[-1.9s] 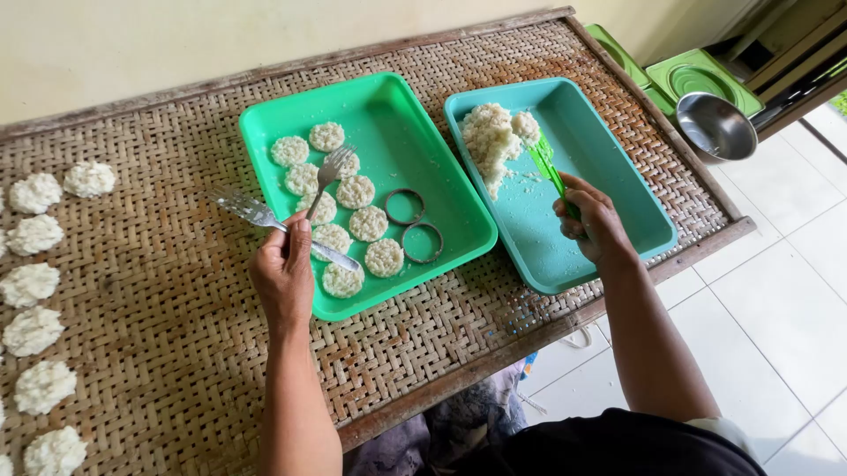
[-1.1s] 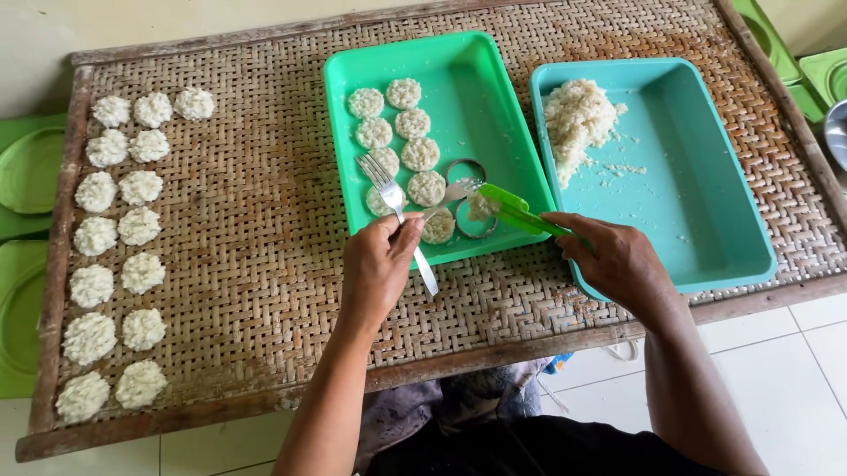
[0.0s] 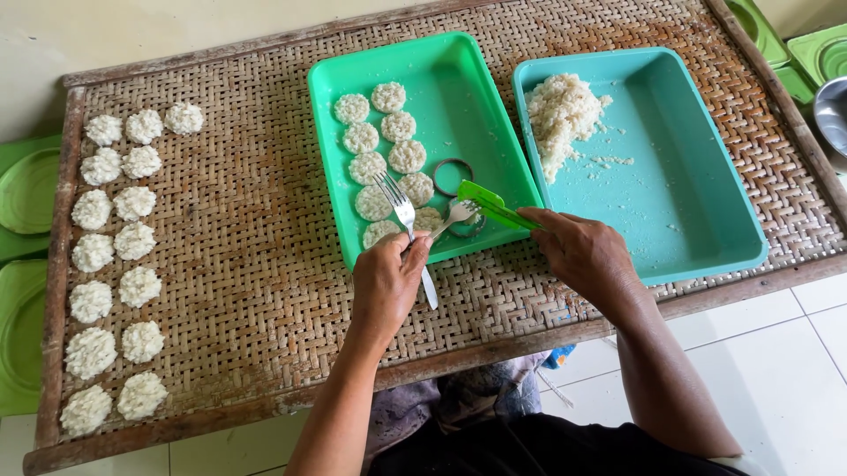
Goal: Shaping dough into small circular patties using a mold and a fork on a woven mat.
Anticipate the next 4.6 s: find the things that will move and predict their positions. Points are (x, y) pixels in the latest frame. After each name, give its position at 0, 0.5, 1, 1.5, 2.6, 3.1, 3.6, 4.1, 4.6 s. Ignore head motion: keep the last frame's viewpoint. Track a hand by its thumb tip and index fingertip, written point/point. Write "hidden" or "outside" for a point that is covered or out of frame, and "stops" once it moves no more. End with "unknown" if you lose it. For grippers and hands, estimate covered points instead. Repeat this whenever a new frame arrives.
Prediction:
green plastic spatula: (511, 216) (513, 217) (625, 183) (601, 179) (497, 185) (499, 183) (620, 191) (604, 196) (604, 196)
metal fork: (412, 238) (410, 237) (404, 237) (400, 239) (394, 201) (400, 203) (351, 193) (365, 158) (407, 137)
metal fork: (434, 234) (429, 236) (428, 231) (428, 230) (413, 196) (415, 199) (375, 174) (392, 134) (385, 134)
left hand: (425, 240)/(424, 238) (417, 242)/(419, 240) (422, 242)/(417, 240) (419, 242)/(414, 240) (405, 199)/(402, 199) (410, 202)/(406, 203) (364, 189)/(372, 184) (384, 154)/(393, 159) (381, 152)/(382, 152)
right hand: (540, 233)/(524, 213) (543, 232)/(529, 213) (652, 204)/(644, 182) (624, 194)/(614, 175) (522, 196)/(507, 182) (528, 199)/(513, 179) (627, 221)/(644, 198) (418, 188)/(412, 175) (468, 126)/(465, 121)

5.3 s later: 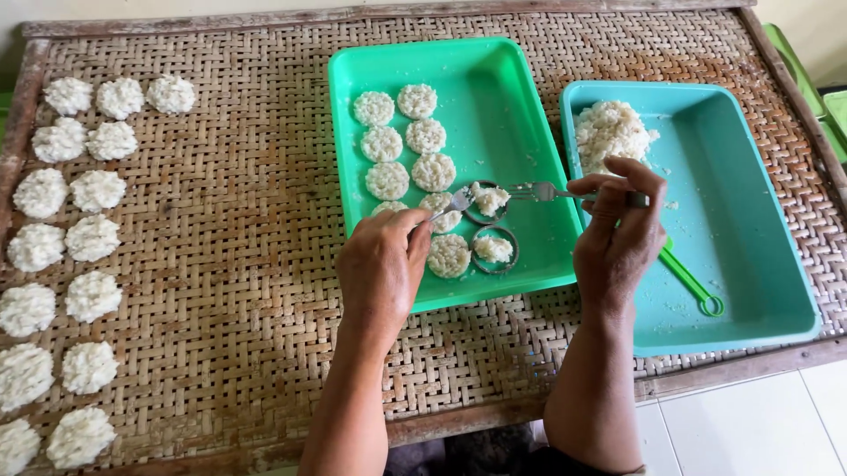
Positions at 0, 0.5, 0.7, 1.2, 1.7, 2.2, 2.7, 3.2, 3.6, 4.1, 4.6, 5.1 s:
metal fork: (576, 194) (555, 195) (540, 199) (546, 195) (543, 193) (534, 191) (536, 186) (544, 197) (539, 200) (531, 202) (522, 194) (550, 197)
right hand: (614, 179)/(612, 163) (588, 174)/(578, 163) (568, 180)/(556, 168) (574, 176)/(563, 173) (573, 176)/(559, 174) (552, 184)/(542, 182) (566, 185)/(549, 181) (582, 178)/(558, 183) (579, 179)/(557, 184) (565, 179)/(547, 186) (549, 175)/(537, 179) (581, 173)/(566, 180)

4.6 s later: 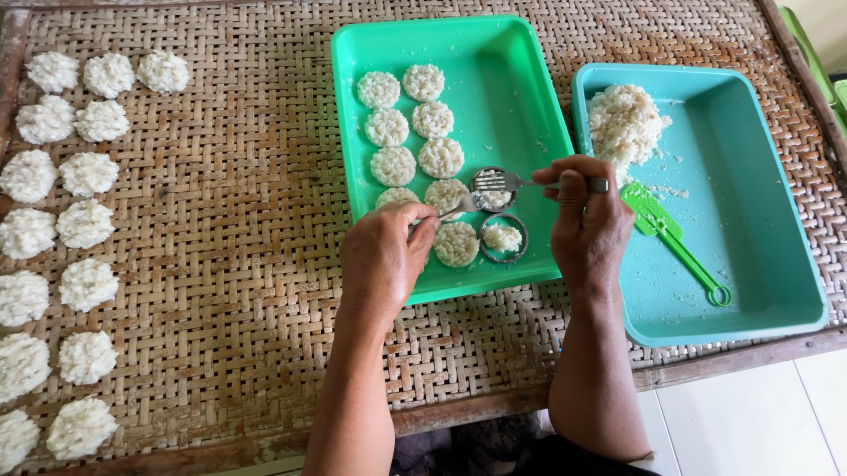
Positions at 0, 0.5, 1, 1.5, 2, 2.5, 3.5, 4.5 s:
metal fork: (540, 184) (569, 187) (569, 183) (583, 187) (581, 177) (574, 184) (564, 180) (558, 207)
metal fork: (434, 218) (442, 214) (438, 213) (449, 218) (462, 220) (439, 214) (443, 213) (448, 239)
left hand: (435, 222)/(433, 215) (440, 220)/(438, 212) (439, 219)/(438, 212) (449, 223)/(447, 217) (460, 226)/(457, 216) (440, 216)/(437, 210) (447, 219)/(442, 211) (447, 243)/(444, 239)
right hand: (570, 164)/(556, 168) (604, 163)/(587, 170) (604, 164)/(585, 169) (623, 163)/(602, 171) (617, 162)/(599, 166) (614, 163)/(593, 171) (607, 161)/(587, 167) (603, 170)/(577, 180)

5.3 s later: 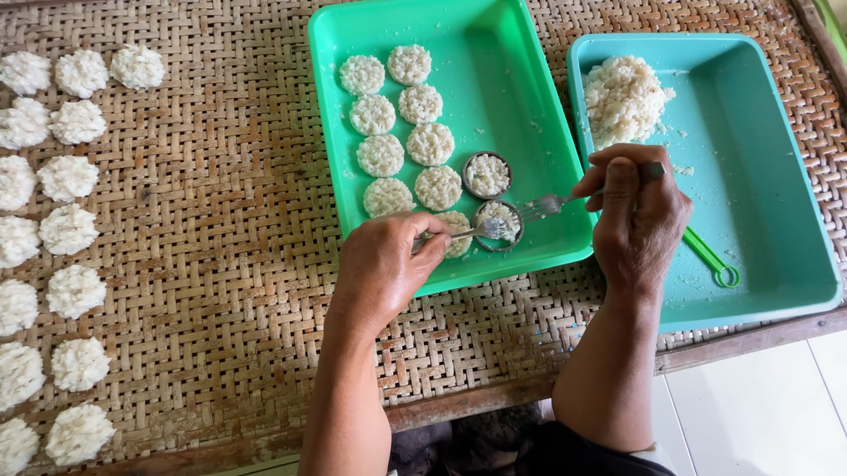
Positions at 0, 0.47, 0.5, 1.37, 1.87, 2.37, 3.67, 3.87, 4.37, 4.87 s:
metal fork: (577, 197) (561, 206) (566, 204) (553, 200) (570, 194) (558, 202) (565, 205) (568, 204) (752, 173) (709, 180)
metal fork: (450, 235) (442, 244) (442, 244) (424, 232) (444, 237) (424, 236) (427, 241) (427, 240) (450, 228) (453, 228)
left hand: (445, 244)/(442, 238) (446, 245)/(441, 241) (445, 246)/(440, 241) (421, 237)/(423, 234) (443, 240)/(441, 236) (423, 242)/(422, 237) (422, 245)/(421, 240) (421, 246)/(421, 242) (439, 237)/(439, 224) (442, 239)/(446, 229)
right hand: (624, 156)/(602, 160) (602, 159)/(572, 172) (612, 159)/(580, 171) (593, 159)/(568, 170) (611, 159)/(584, 167) (599, 161)/(572, 174) (612, 156)/(582, 173) (624, 161)/(602, 168) (803, 178)/(782, 171) (780, 179)/(742, 176)

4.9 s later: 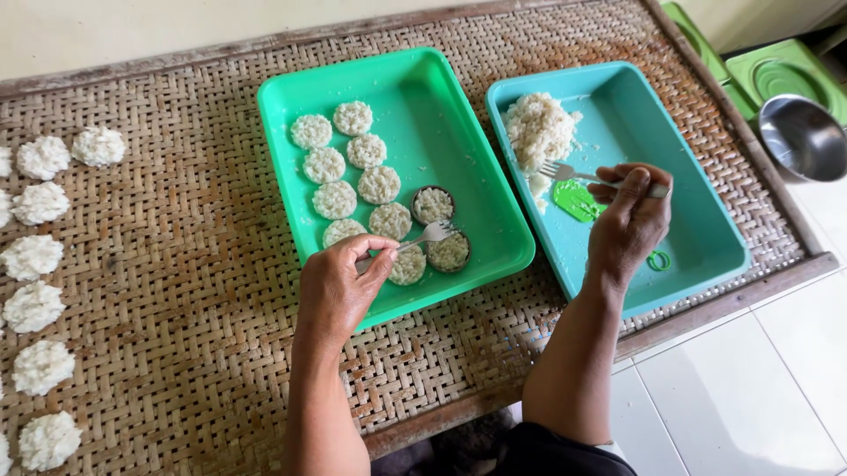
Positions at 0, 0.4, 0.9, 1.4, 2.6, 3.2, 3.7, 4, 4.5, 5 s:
metal fork: (598, 178) (604, 185) (479, 219) (504, 218) (488, 235) (496, 229) (499, 217) (536, 221) (639, 194) (620, 184)
metal fork: (400, 246) (383, 227) (392, 241) (376, 241) (381, 252) (387, 262) (386, 240) (393, 246) (399, 253) (401, 256)
left hand: (391, 257)/(395, 249) (375, 242)/(377, 235) (385, 252)/(385, 244) (370, 252)/(371, 246) (383, 258)/(381, 255) (387, 266)/(381, 262) (391, 246)/(386, 244) (390, 256)/(391, 253) (395, 265)/(393, 257) (396, 269)/(396, 261)
right hand: (647, 170)/(621, 172) (676, 188)/(649, 185) (500, 220)/(484, 224) (544, 217)/(518, 217) (521, 222)/(505, 226) (530, 215)/(511, 221) (529, 198)/(511, 206) (587, 208)/(560, 212) (691, 191)/(669, 189) (681, 191)/(663, 187)

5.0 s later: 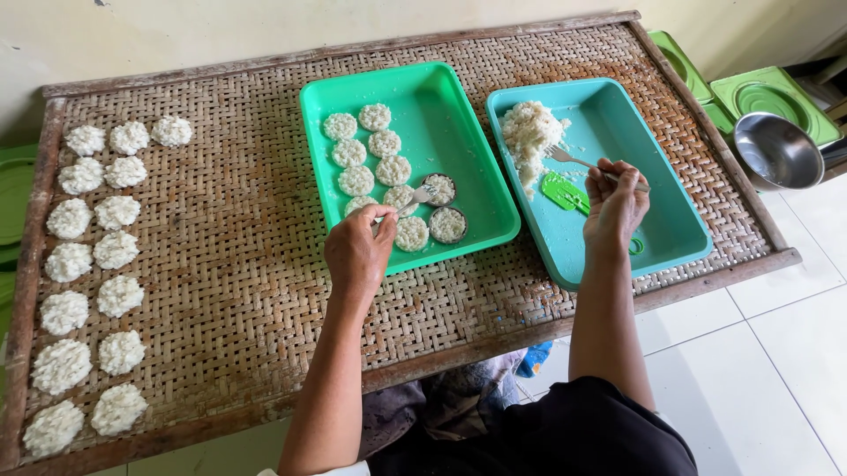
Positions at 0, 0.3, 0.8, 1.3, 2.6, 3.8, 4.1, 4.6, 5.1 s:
metal fork: (590, 165) (611, 159) (486, 217) (485, 216) (483, 225) (472, 218) (482, 216) (487, 216) (477, 213)
metal fork: (397, 210) (392, 213) (390, 226) (403, 236) (396, 246) stops
left hand: (392, 220)/(393, 216) (386, 220)/(387, 216) (379, 232)/(382, 228) (400, 240)/(400, 238) (391, 250)/(391, 247) stops
right hand: (641, 170)/(626, 167) (668, 171)/(651, 165) (521, 208)/(504, 215) (509, 217)/(495, 220) (516, 212)/(499, 221) (494, 207)/(483, 216) (510, 209)/(495, 217) (513, 209)/(500, 216) (498, 204)/(488, 213)

